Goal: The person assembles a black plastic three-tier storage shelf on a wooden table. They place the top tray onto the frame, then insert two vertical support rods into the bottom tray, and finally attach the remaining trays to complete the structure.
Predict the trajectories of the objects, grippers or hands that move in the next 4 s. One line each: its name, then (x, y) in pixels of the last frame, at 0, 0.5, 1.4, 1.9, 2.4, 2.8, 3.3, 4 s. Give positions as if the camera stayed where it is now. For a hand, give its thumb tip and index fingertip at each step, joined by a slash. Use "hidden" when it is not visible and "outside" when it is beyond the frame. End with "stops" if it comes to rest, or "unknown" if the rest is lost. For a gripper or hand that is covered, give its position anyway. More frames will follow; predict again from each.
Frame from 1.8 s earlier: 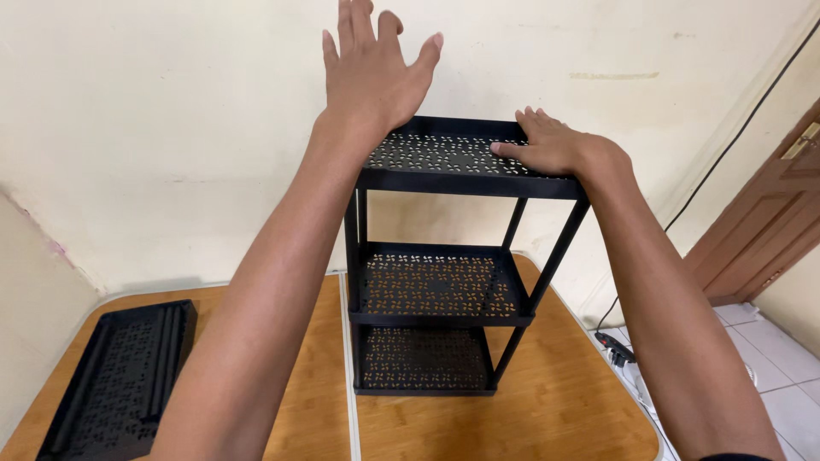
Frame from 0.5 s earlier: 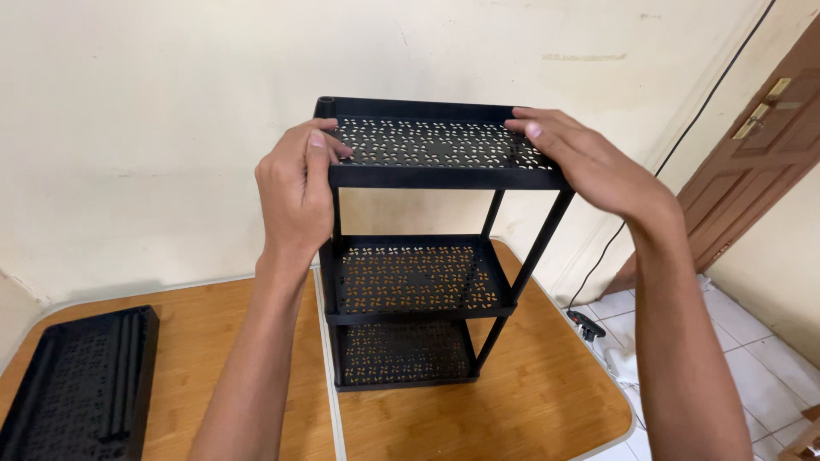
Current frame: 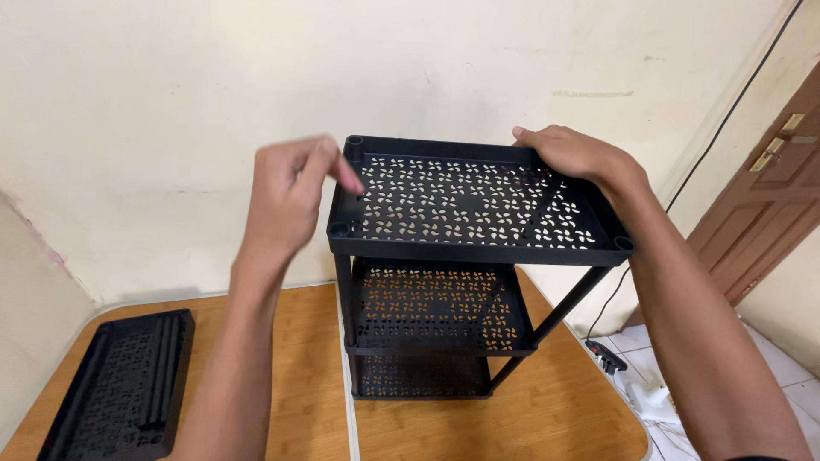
black three-tier plastic shelf: (448, 275) (444, 281) (432, 288) (418, 282) (422, 277) (438, 276) stops
black plastic support rod: (154, 371) (154, 371) (154, 371) (154, 371) (154, 371) (154, 371) (154, 371) (38, 398)
left hand: (331, 138)/(353, 182) (394, 123)/(379, 158) (354, 129)/(366, 139) (350, 160)/(359, 179) (338, 155)/(352, 169) (198, 247)/(211, 230) (38, 384)/(46, 364) (139, 411)/(117, 398)
right hand: (517, 132)/(518, 168) (510, 140)/(496, 167) (539, 162)/(538, 153) (518, 166)/(509, 186) (520, 168)/(507, 170) (289, 236)/(262, 228) (124, 342)/(73, 313) (164, 409)/(140, 387)

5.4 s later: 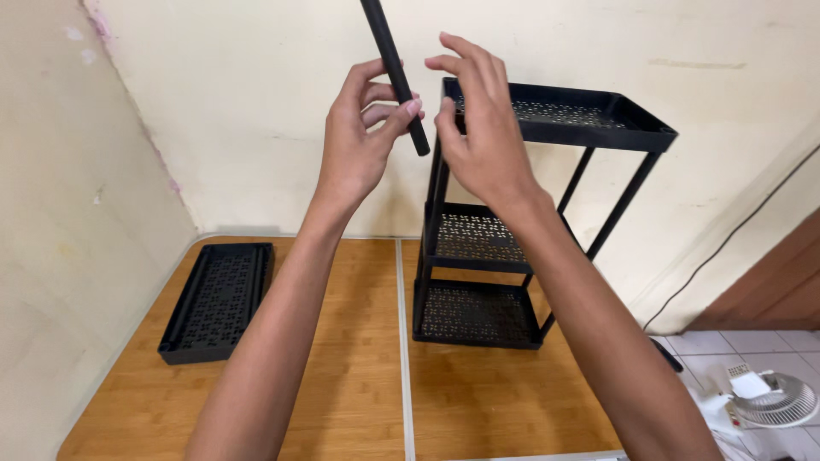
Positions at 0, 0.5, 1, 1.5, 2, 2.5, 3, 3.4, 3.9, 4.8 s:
black three-tier plastic shelf: (502, 220) (502, 220) (514, 227) (475, 210) (363, 195) (341, 198) (331, 193) stops
black plastic support rod: (396, 70) (463, 28) (462, 45) (410, 44) (242, 30) (196, 38) (193, 76) stops
black perforated tray with spare rods: (219, 301) (219, 301) (219, 301) (219, 301) (219, 301) (219, 301) (219, 301) (219, 301) (230, 290) (184, 291)
left hand: (412, 104)/(395, 65) (467, 58)/(458, 23) (469, 72)/(458, 61) (421, 73)/(418, 54) (262, 45)/(261, 25) (221, 71)/(219, 53) (211, 138)/(196, 86) (165, 255)/(173, 232) (185, 320)/(187, 291) (140, 227)/(150, 207)
right hand: (446, 105)/(431, 64) (495, 103)/(492, 98) (473, 135)/(488, 118) (494, 116)/(480, 101) (368, 104)/(347, 78) (328, 115)/(316, 98) (275, 189)/(266, 156) (214, 310)/(216, 272) (240, 306)/(269, 274) (174, 266)/(167, 241)

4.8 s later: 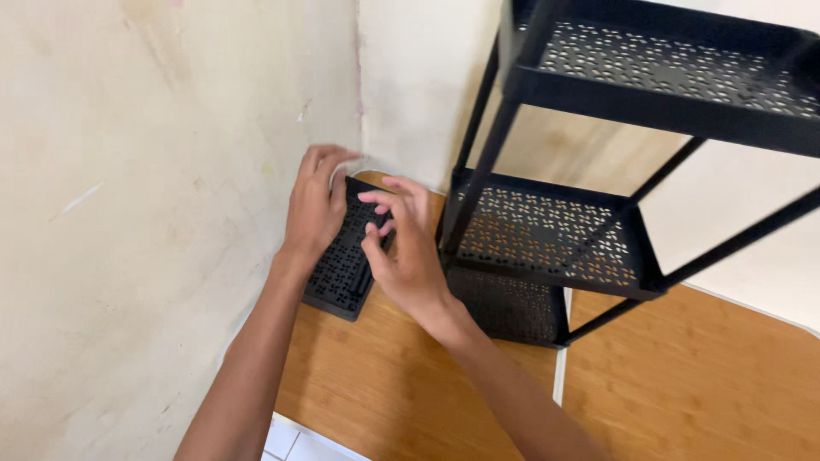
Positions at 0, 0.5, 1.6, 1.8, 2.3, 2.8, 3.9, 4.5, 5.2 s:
black plastic support rod: (539, 32) outside outside outside outside outside outside outside outside
left hand: (339, 172)/(353, 153) outside outside outside outside outside outside outside outside
right hand: (368, 229)/(368, 199) (612, 36)/(610, 11) (609, 39)/(603, 33) (608, 39)/(602, 33) (608, 35)/(605, 36) (615, 31)/(612, 30) (615, 42)/(612, 38) stops

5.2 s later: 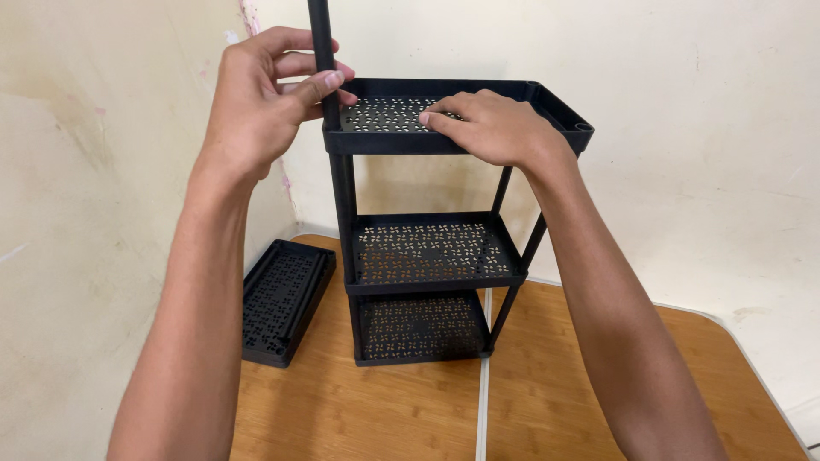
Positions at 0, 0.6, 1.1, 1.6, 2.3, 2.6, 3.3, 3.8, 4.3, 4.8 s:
black plastic support rod: (324, 59) (324, 61) (324, 61) (323, 69) (308, 46) (289, 2) (295, 2) (299, 9) (310, 37) (309, 19)
left hand: (334, 72)/(333, 44) (335, 72)/(339, 35) (339, 76)/(349, 49) (335, 93)/(333, 72) outside outside outside outside outside outside
right hand: (426, 118)/(442, 115) (425, 118)/(437, 115) (425, 118)/(438, 114) (423, 120)/(437, 116) outside outside unknown

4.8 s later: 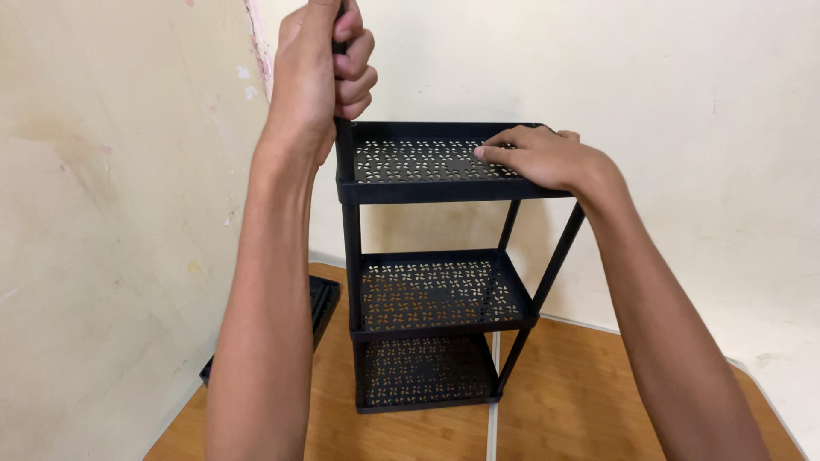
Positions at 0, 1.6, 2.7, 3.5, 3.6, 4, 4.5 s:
black three-tier plastic shelf: (442, 270) (442, 270) (442, 270) (443, 306) (444, 309) (422, 320) (455, 294)
black plastic support rod: (342, 83) (341, 88) (323, 108) (417, 134) (425, 143) (505, 147) (595, 135)
left hand: outside/(331, 46) outside/(344, 26) (309, 37)/(340, 63) (411, 191)/(409, 182) (397, 165)/(408, 177) (390, 174)/(382, 177) (441, 148)/(425, 202)
right hand: (476, 154)/(490, 151) (478, 154)/(492, 149) (494, 120)/(489, 133) (381, 243)/(405, 209) (389, 241)/(416, 231) (476, 241)/(478, 234) (594, 115)/(589, 102)

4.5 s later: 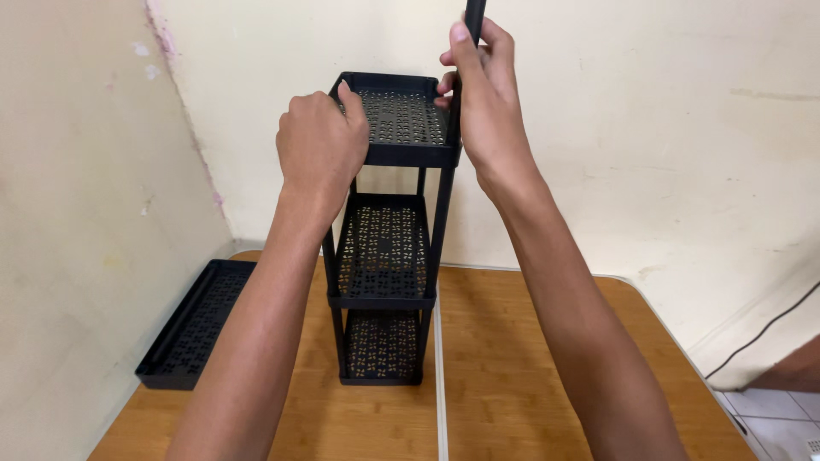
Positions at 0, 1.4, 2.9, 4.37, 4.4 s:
black three-tier plastic shelf: (386, 234) (396, 224) (435, 217) (514, 172) (515, 176)
black plastic support rod: (466, 61) (472, 73) (334, 84) outside outside
left hand: (347, 86)/(341, 138) (355, 98)/(349, 147) (323, 85)/(355, 81) (440, 34)/(452, 24) (447, 33)/(457, 23)
right hand: (459, 41)/(462, 36) (493, 29)/(437, 60) (498, 84)/(518, 90) (537, 67)/(532, 76) (536, 71)/(532, 80)

